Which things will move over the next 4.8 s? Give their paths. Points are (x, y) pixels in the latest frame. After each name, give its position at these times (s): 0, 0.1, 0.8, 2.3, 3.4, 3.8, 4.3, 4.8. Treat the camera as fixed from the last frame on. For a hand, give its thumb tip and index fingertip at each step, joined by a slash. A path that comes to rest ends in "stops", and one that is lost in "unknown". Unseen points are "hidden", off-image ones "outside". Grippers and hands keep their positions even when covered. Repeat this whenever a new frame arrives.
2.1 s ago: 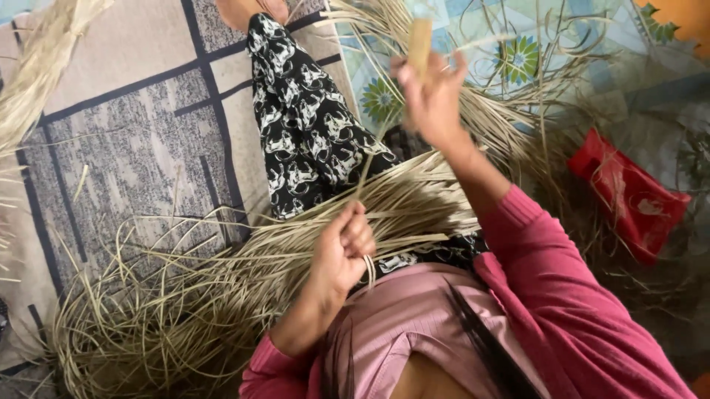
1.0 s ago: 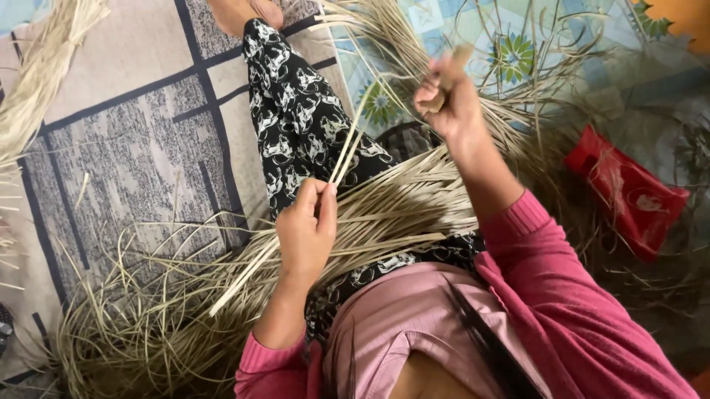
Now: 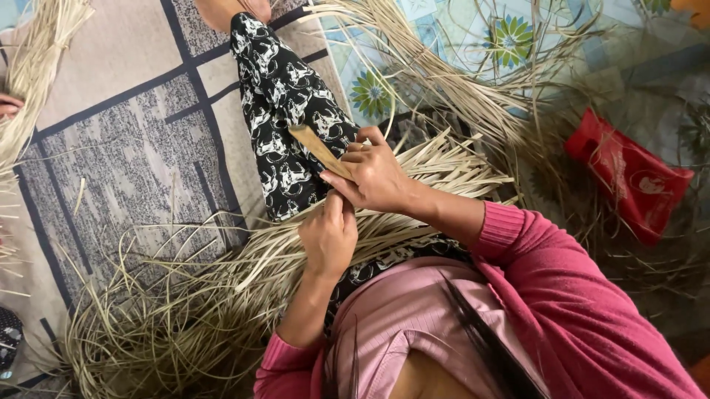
flat bamboo scraper: (322, 153) (322, 154) (389, 39) (320, 201) (315, 220) (334, 211) (323, 158) (327, 165)
pair of thin dried leaf strips: (338, 193) (339, 191) (362, 188) (330, 212) (383, 131) (396, 134) (345, 199) (344, 194)
left hand: (345, 200)/(343, 198) (345, 200)/(345, 197) (344, 240)/(352, 241) (321, 194)/(327, 209) (314, 212)/(324, 190) (340, 209)/(340, 212) (349, 207)/(350, 199) (349, 195)/(352, 192)
right hand: (322, 177)/(349, 179) (322, 174)/(349, 176) (380, 62)/(390, 45) (322, 206)/(318, 184) (322, 193)/(330, 192) (332, 202)/(341, 194) (332, 184)/(352, 185) (327, 178)/(345, 171)

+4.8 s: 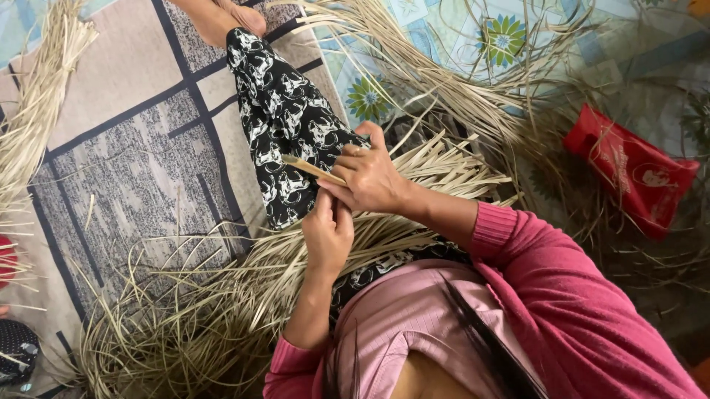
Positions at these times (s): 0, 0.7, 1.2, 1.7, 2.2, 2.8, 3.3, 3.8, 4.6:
flat bamboo scraper: (316, 172) (317, 154) (318, 143) (328, 121) outside (338, 201) (387, 107) (451, 49) (418, 11)
pair of thin dried leaf strips: (335, 199) (379, 163) (343, 186) (359, 175) (391, 135) (342, 219) (381, 179) (390, 156) (400, 156)
left hand: (341, 200)/(344, 197) (349, 218)/(351, 223) (351, 190)/(352, 181) (357, 190)/(367, 197) (348, 201)/(355, 203) (345, 193)/(352, 191) (368, 194)/(380, 194) (382, 203)/(392, 197) (389, 211)/(401, 210)
right hand: (316, 185)/(335, 177) (426, 11)/(433, 25) (328, 168)/(349, 171) (331, 138)/(336, 129) (418, 8)/(431, 18) (334, 194)/(344, 183) (372, 118)/(372, 130) (428, 77)/(436, 30) (402, 32)/(415, 7)

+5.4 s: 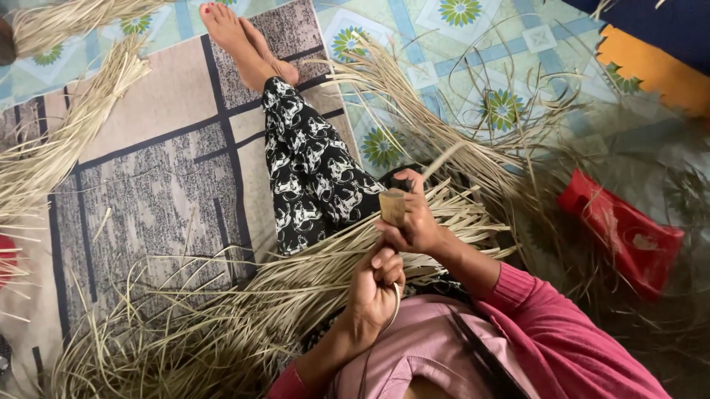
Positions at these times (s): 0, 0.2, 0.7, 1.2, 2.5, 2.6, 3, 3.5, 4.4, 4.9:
flat bamboo scraper: (393, 207) (387, 192) (452, 82) (386, 207) (348, 206) (346, 204) (392, 130) (329, 216) (353, 177) (426, 108)
pair of thin dried leaf strips: (390, 244) (392, 236) (417, 194) (392, 249) (363, 247) (366, 247) (371, 228) (348, 247) (372, 239) (394, 216)
left hand: (382, 245)/(389, 236) (383, 246)/(391, 243) (384, 252)/(393, 250) (381, 253)/(387, 249) (368, 255)/(368, 255) (367, 256)/(367, 258) (342, 281)/(345, 287) (352, 249)/(352, 246) (371, 253)/(375, 255) (369, 270)/(372, 277)
right hand: (375, 220)/(395, 233) (374, 200)/(393, 218) (442, 97)/(446, 116) (377, 226)/(397, 235) (355, 231)/(372, 237) (352, 226)/(367, 229) (388, 149)/(400, 159) (339, 231)/(356, 231) (349, 192)/(351, 189) (417, 111)/(426, 101)

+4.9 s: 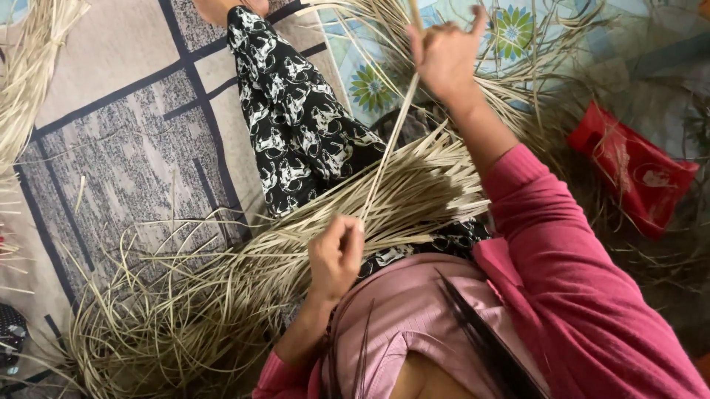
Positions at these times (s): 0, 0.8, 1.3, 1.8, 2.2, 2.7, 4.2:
flat bamboo scraper: (416, 18) (313, 159) (310, 145) (416, 23) (318, 145) (359, 68) (329, 228)
pair of thin dried leaf strips: (384, 164) (344, 201) (353, 199) (390, 161) (353, 192) (379, 181) (376, 129)
left hand: (358, 229)/(363, 237) (350, 204)/(355, 201) (354, 205)/(361, 214) (365, 230)/(369, 236) (360, 204)/(361, 202) (369, 225)/(377, 236) (332, 214)/(332, 201)
right hand: (405, 23)/(415, 7) (326, 184)/(344, 187) (314, 165)/(336, 168) (407, 33)/(422, 63) (336, 172)/(356, 184) (369, 89)/(375, 94) (322, 206)/(324, 200)

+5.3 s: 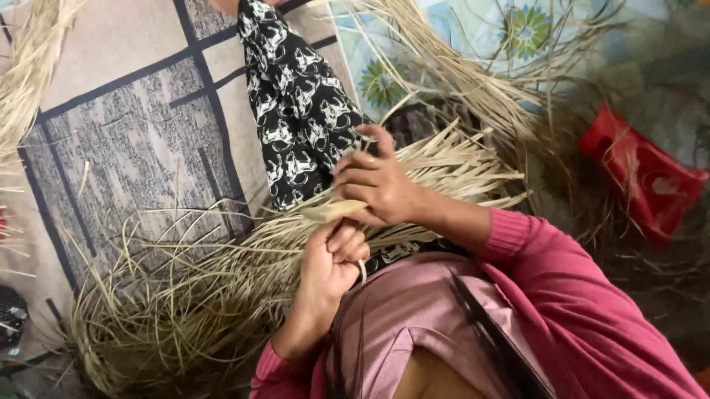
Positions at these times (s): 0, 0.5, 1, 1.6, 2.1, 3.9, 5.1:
flat bamboo scraper: (336, 209) (388, 38) (325, 208) (400, 47) (302, 199) (322, 179) (319, 177)
pair of thin dried leaf strips: (342, 223) (364, 185) (344, 223) (360, 188) (312, 214) (343, 206) (344, 205)
left hand: (335, 210)/(337, 222) (342, 223)/(354, 227) (333, 218)/(339, 221) (327, 235)/(339, 239) (314, 219)/(315, 219) (354, 208)/(354, 206) (350, 212)/(351, 206)
right hand: (339, 215)/(340, 192) (383, 61)/(392, 46) (329, 206)/(342, 207) (391, 71)/(393, 61) (311, 202)/(336, 196) (335, 195)/(348, 190) (330, 189)/(345, 192)

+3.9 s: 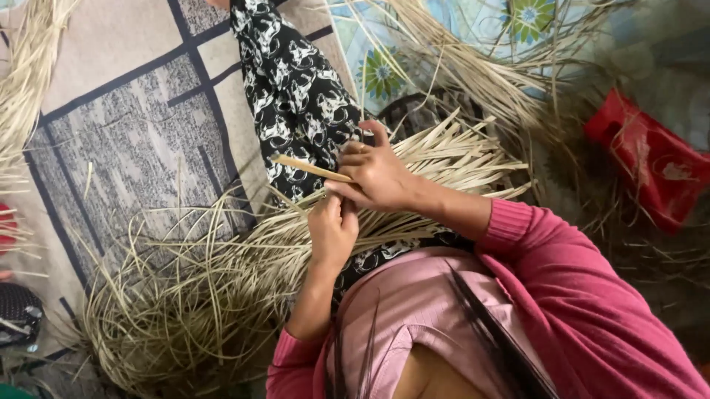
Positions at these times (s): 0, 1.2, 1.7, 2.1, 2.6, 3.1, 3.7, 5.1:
flat bamboo scraper: (315, 170) (312, 168) (382, 29) (443, 15) (297, 149) (304, 140) (493, 7) (329, 166)
pair of thin dried leaf strips: (338, 197) (339, 196) (369, 165) (329, 165) (330, 185) (345, 178) (350, 162) (330, 179)
left hand: (350, 198)/(351, 196) (346, 202)/(347, 197) (355, 223)/(357, 223) (323, 188)/(322, 182) (341, 190)/(336, 195) (347, 184)/(343, 189) (330, 194)/(330, 198) (340, 176)/(336, 180)
right hand: (329, 186)/(343, 180) (323, 181)/(340, 183) (382, 42)/(387, 1) (436, 32)/(428, 46) (314, 174)/(344, 180) (319, 152)/(342, 152) (478, 18)/(493, 53) (337, 173)/(338, 156)

